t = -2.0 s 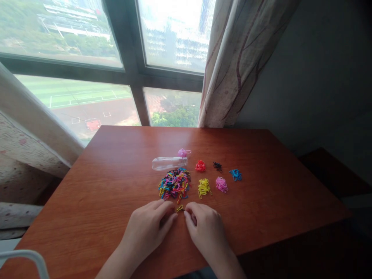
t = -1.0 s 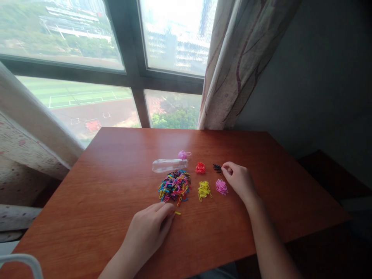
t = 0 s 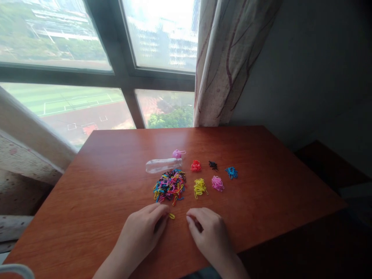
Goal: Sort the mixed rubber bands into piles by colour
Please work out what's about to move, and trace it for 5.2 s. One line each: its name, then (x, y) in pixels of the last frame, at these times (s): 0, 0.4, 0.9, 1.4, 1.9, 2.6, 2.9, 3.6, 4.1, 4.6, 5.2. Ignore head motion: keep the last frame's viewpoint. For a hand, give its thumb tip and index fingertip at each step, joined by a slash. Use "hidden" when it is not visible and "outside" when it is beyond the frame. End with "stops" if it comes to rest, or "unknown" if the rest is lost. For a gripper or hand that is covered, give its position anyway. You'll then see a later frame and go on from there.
yellow band: (172, 216) (192, 199) hidden hidden hidden hidden hidden hidden hidden hidden hidden
blue band: hidden hidden hidden (182, 200) (179, 200) (178, 211) (183, 218) (194, 198) (233, 175) hidden hidden
yellow band: hidden hidden hidden (174, 200) (174, 200) (174, 205) (177, 212) (172, 201) stops
left hand: (163, 215)/(168, 216) (186, 195)/(188, 200) (189, 184)/(190, 188) (150, 206)/(154, 204) (152, 205)/(156, 204) (159, 209)/(161, 210) (160, 210)/(162, 211) (160, 211)/(163, 210) (160, 211)/(163, 210) (160, 211)/(163, 211) (164, 209)/(167, 209)
right hand: (192, 217)/(188, 221) (192, 218)/(187, 223) (192, 218)/(187, 224) (189, 209)/(184, 203) (185, 202)/(182, 202) (187, 213)/(183, 217) (190, 219)/(188, 224) (201, 202)/(198, 205) (238, 174)/(236, 175) (201, 200)/(196, 201) (186, 211)/(181, 215)

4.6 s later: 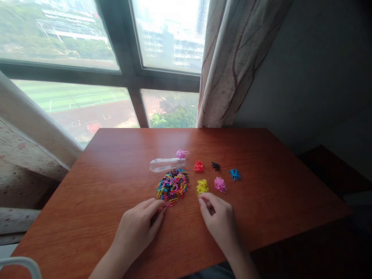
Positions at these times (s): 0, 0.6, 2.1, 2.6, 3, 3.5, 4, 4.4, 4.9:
red band: (173, 204) (173, 207) (199, 164) hidden hidden hidden hidden hidden hidden
left hand: (163, 210)/(165, 209) (167, 208)/(169, 208) (195, 167)/(193, 170) (193, 168)/(190, 172) (168, 198)/(172, 199) (162, 207)/(165, 208) stops
right hand: (203, 200)/(198, 201) (189, 211)/(184, 214) (188, 211)/(184, 214) (188, 212)/(183, 215) (188, 212)/(183, 215) (187, 210)/(183, 211) stops

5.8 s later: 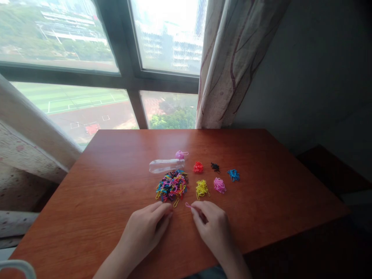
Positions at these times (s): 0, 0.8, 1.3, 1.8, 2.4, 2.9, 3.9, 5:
pink band: (188, 205) (223, 187) hidden hidden hidden hidden hidden hidden
yellow band: (176, 203) (176, 203) (176, 203) (185, 200) (208, 193) hidden hidden hidden
left hand: (167, 214)/(171, 213) (167, 213)/(171, 213) (171, 209)/(171, 209) (177, 203)/(178, 207) (200, 195)/(200, 198) (181, 195)/(183, 197) (161, 203)/(163, 200) (165, 211)/(169, 209)
right hand: (196, 208)/(192, 210) (227, 188)/(226, 189) (216, 198)/(211, 198) (195, 215)/(189, 216) (196, 218)/(192, 226) (195, 216)/(189, 220) (180, 206)/(176, 194) (184, 210)/(181, 215)

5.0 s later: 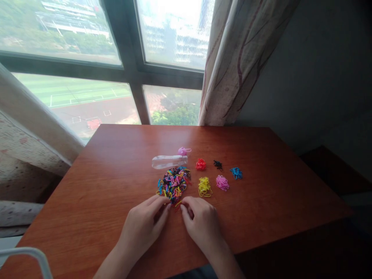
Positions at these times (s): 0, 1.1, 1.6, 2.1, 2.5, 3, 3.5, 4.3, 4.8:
red band: (173, 201) (176, 202) (192, 183) (202, 162) hidden hidden hidden hidden hidden
yellow band: (178, 204) (179, 203) (178, 204) (178, 205) (179, 206) (182, 208) (207, 189) hidden hidden
left hand: (168, 207)/(171, 204) (171, 205)/(173, 207) (190, 173)/(189, 176) (199, 163)/(198, 165) (179, 185)/(180, 185) (165, 211)/(170, 209) stops
right hand: (186, 206)/(183, 210) (187, 204)/(181, 200) (187, 205)/(182, 206) (187, 206)/(182, 208) (187, 207)/(183, 212) (190, 208)/(186, 210) (212, 191)/(210, 192) (186, 208)/(180, 205) (184, 206)/(180, 209)

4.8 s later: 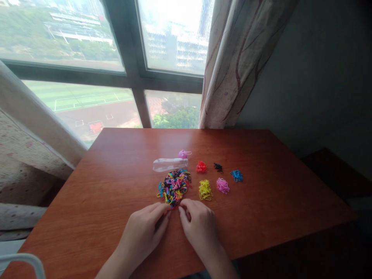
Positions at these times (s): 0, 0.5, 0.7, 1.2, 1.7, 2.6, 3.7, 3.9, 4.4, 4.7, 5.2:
black band: hidden hidden (176, 205) (180, 205) (191, 205) (223, 171) hidden hidden hidden hidden hidden
red band: (176, 207) (175, 208) (176, 208) (176, 209) (177, 209) (177, 211) (201, 164) hidden hidden hidden hidden
left hand: (166, 214)/(172, 213) (167, 214)/(172, 213) (167, 214)/(172, 213) (167, 213)/(172, 212) (169, 213)/(172, 213) (167, 214)/(172, 214) (197, 164)/(197, 167) (198, 162)/(198, 164) (173, 188)/(177, 187) (162, 203)/(164, 202) (163, 210)/(164, 209)
right hand: (184, 209)/(181, 212) (183, 210)/(180, 213) (178, 210)/(178, 210) (186, 208)/(181, 209) (197, 211)/(192, 211) (227, 170)/(225, 169) (196, 213)/(188, 215) (196, 214)/(189, 215) (195, 214)/(188, 216) (193, 212)/(188, 213) (189, 211)/(183, 213)

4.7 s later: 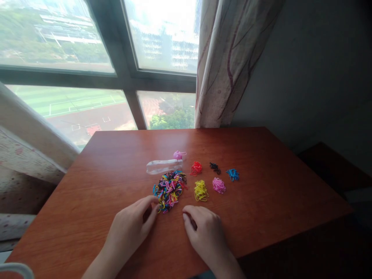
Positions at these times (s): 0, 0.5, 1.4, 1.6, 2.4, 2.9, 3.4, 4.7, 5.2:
yellow band: (159, 207) (160, 207) (174, 201) (193, 195) hidden hidden hidden hidden hidden
blue band: hidden hidden hidden hidden (168, 214) (166, 213) (164, 217) (236, 178) hidden
left hand: (156, 207)/(158, 206) (157, 214)/(159, 212) (169, 206)/(171, 207) (187, 197)/(188, 201) (171, 196)/(173, 197) (160, 209)/(161, 208) (159, 209)/(161, 207) (160, 209)/(162, 208) (160, 211)/(162, 211)
right hand: (189, 215)/(183, 216) (184, 214)/(179, 216) (185, 215)/(179, 218) (187, 215)/(184, 221) (184, 214)/(179, 218) (174, 217)/(171, 219) (173, 218)/(169, 220) (239, 181)/(238, 181) (201, 203)/(197, 205)

